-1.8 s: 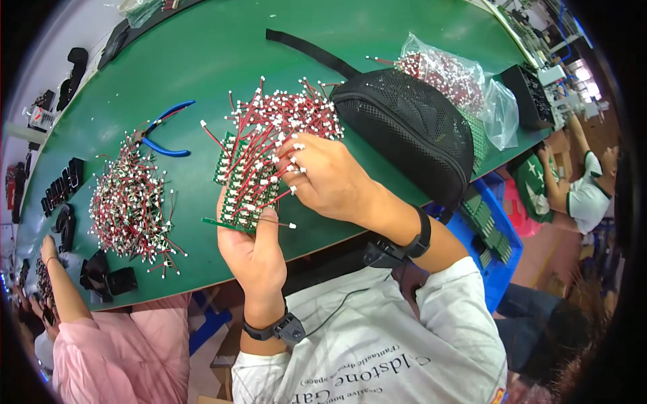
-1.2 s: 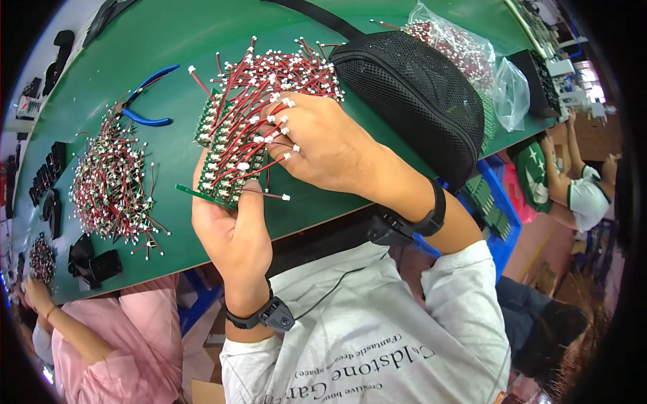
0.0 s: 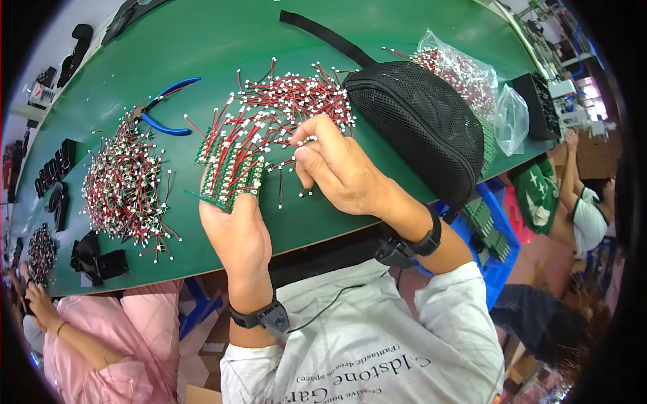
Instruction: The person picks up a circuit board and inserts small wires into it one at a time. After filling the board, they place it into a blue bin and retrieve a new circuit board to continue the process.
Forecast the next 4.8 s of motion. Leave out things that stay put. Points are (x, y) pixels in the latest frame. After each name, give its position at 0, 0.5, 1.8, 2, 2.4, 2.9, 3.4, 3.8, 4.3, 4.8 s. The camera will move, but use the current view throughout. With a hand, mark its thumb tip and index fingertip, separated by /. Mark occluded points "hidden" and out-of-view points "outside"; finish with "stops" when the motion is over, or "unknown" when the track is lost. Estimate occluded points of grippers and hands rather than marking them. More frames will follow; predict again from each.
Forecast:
green circuit board with wires: (231, 170) (246, 168) (230, 173) (204, 190) (208, 194) (239, 173) (243, 189) (244, 197) (243, 192) (253, 192)
red wire with white connectors: (302, 143) (290, 158) hidden hidden hidden hidden hidden hidden hidden hidden
red wire with white connectors: hidden hidden hidden hidden (309, 154) (301, 165) (288, 174) (288, 180) (287, 186) (284, 194)
left hand: (253, 190)/(230, 152) (268, 193)/(243, 151) (252, 192)/(223, 160) (224, 203)/(195, 176) (228, 205)/(201, 181) (264, 190)/(234, 157) (271, 205)/(238, 171) (277, 220)/(239, 180) (272, 212)/(237, 174) (273, 219)/(251, 178)
right hand: (301, 152)/(290, 146) (290, 163)/(295, 157) (292, 156)/(291, 148) (322, 159)/(316, 151) (314, 153)/(315, 148) (311, 165)/(309, 159) (291, 180)/(291, 171) (296, 186)/(294, 172) (289, 188)/(291, 172) (289, 196)/(290, 180)

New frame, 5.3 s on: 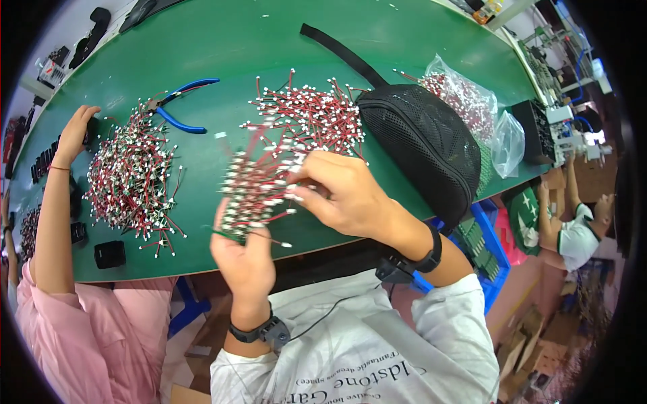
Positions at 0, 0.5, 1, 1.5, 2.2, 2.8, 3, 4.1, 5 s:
green circuit board with wires: (249, 199) (218, 207) (234, 189) (244, 194) (245, 200) (252, 203) (249, 201) (252, 195) (259, 198)
red wire with white connectors: hidden (283, 186) (271, 191) (279, 191) (280, 202) (280, 206) hidden hidden hidden
red wire with white connectors: hidden hidden hidden hidden hidden hidden hidden (279, 206) (289, 221)
left hand: (258, 218)/(240, 185) (233, 227)/(211, 196) (253, 209)/(235, 181) (270, 214)/(244, 184) (269, 218)/(250, 189) (269, 222)/(255, 195) (267, 219)/(251, 193) (273, 212)/(257, 193) (278, 218)/(258, 189)
right hand: (300, 199)/(300, 185) (289, 188)/(290, 181) (281, 190)/(277, 183) (279, 194)/(278, 186) (277, 207)/(280, 192) (282, 208)/(278, 200) (284, 202)/(282, 194) (293, 204)/(291, 199) (287, 215)/(280, 203)

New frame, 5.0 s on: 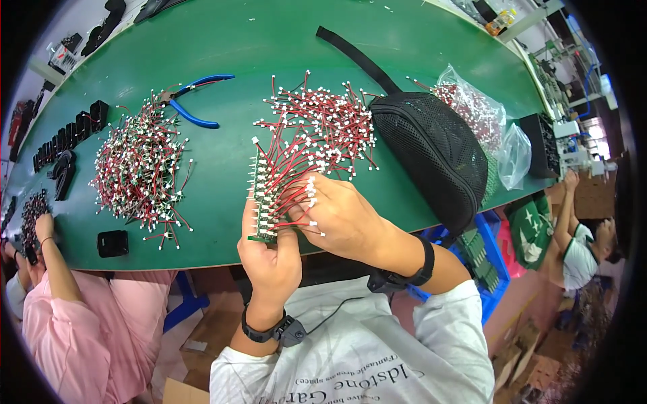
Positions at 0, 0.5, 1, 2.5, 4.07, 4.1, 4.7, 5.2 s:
green circuit board with wires: (268, 197) (269, 199) (266, 199) (242, 181) (256, 189) (256, 189) (264, 192) (208, 198)
red wire with white connectors: hidden hidden hidden (294, 193) (280, 206) (280, 206) (287, 216) hidden
left hand: (286, 218)/(268, 188) (286, 221)/(272, 189) (276, 221)/(260, 193) (265, 197)/(245, 171) (280, 219)/(251, 177) (280, 220)/(251, 177) (278, 227)/(263, 183) (231, 221)/(212, 189)
right hand: (295, 216)/(290, 203) (303, 218)/(299, 206) (308, 207)/(308, 197) (304, 192)/(301, 186) (288, 206)/(284, 193) (288, 206)/(284, 193) (292, 207)/(286, 198) (336, 181)/(325, 162)

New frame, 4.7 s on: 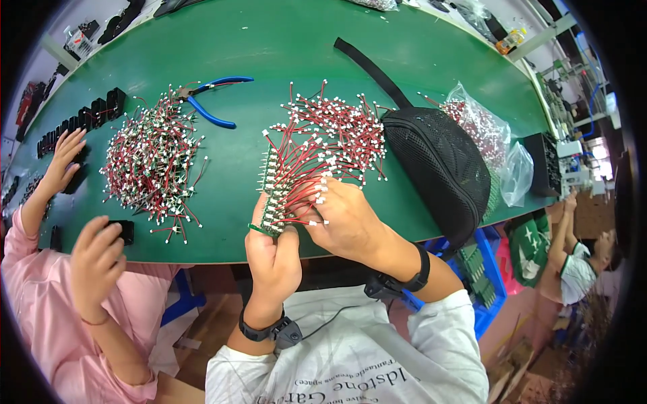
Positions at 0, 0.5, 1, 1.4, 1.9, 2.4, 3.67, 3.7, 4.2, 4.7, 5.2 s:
green circuit board with wires: (277, 194) (221, 196) (233, 194) (263, 189) (269, 190) (273, 193) (275, 193) stops
red wire with white connectors: hidden hidden (367, 183) (361, 183) (301, 209) (305, 214) (306, 218) (305, 219) (306, 220) (307, 228) (306, 230)
left hand: (288, 229)/(276, 186) (242, 220)/(225, 187) (249, 224)/(235, 190) (277, 217)/(264, 186) (288, 220)/(275, 186) (292, 226)/(278, 184) (288, 230)/(270, 182) (288, 230)/(270, 182) (287, 230)/(269, 183) (284, 233)/(279, 188) (288, 236)/(291, 201)
right hand: (303, 210)/(298, 201) (346, 188)/(337, 169) (375, 187)/(377, 176) (365, 187)/(365, 186) (297, 212)/(298, 202) (297, 215)/(295, 203) (294, 220)/(295, 208) (294, 220)/(295, 208) (295, 220)/(297, 212) stops

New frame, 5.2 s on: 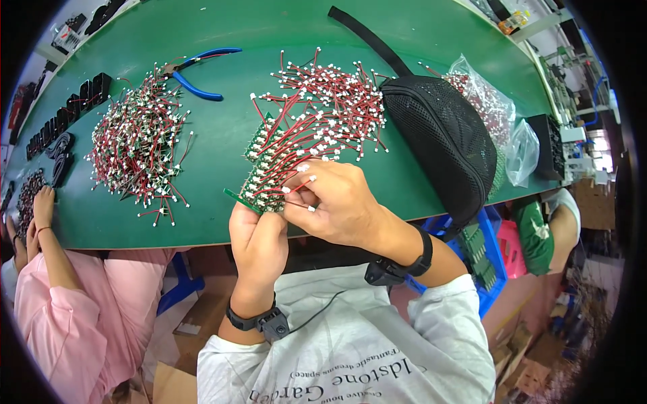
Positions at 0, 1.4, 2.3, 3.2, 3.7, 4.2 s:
green circuit board with wires: (266, 170) (262, 172) (224, 177) (271, 144) (273, 147) (277, 150)
red wire with white connectors: hidden hidden (363, 146) (297, 175) (301, 173) (304, 175)
left hand: (279, 213)/(281, 174) (277, 210)/(280, 178) (235, 213)/(219, 167) (277, 181)/(273, 155) (278, 186)/(267, 160) (276, 189)/(266, 161)
right hand: (288, 200)/(291, 187) (290, 201)/(294, 191) (372, 159)/(364, 145) (301, 182)/(303, 175) (289, 178)/(291, 168) (290, 180)/(288, 173)

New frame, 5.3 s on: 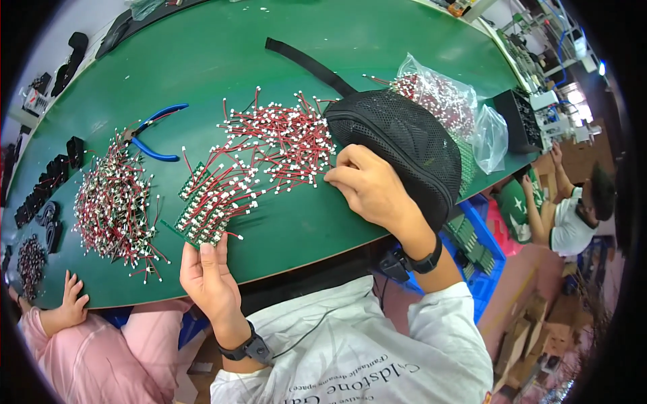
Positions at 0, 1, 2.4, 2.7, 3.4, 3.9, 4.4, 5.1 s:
green circuit board with wires: (203, 208) (211, 203) (239, 202) (193, 208) (203, 204) (231, 202) (236, 201) (244, 200)
red wire with white connectors: (327, 177) (239, 221) (264, 229) hidden hidden hidden hidden hidden
red wire with white connectors: hidden hidden hidden hidden (273, 187) (256, 220) (257, 223) (261, 233)
left hand: (202, 243)/(201, 223) (221, 238)/(206, 213) (240, 245)/(225, 220) (197, 245)/(189, 223) (212, 239)/(199, 217) (240, 243)/(222, 222) (240, 244)/(222, 220) (240, 247)/(226, 226)
right hand: (338, 181)/(333, 175) (237, 230)/(236, 221) (249, 237)/(246, 228) (319, 196)/(307, 189) (283, 185)/(284, 182) (245, 235)/(245, 230) (245, 238)/(247, 232) (245, 243)/(247, 238)

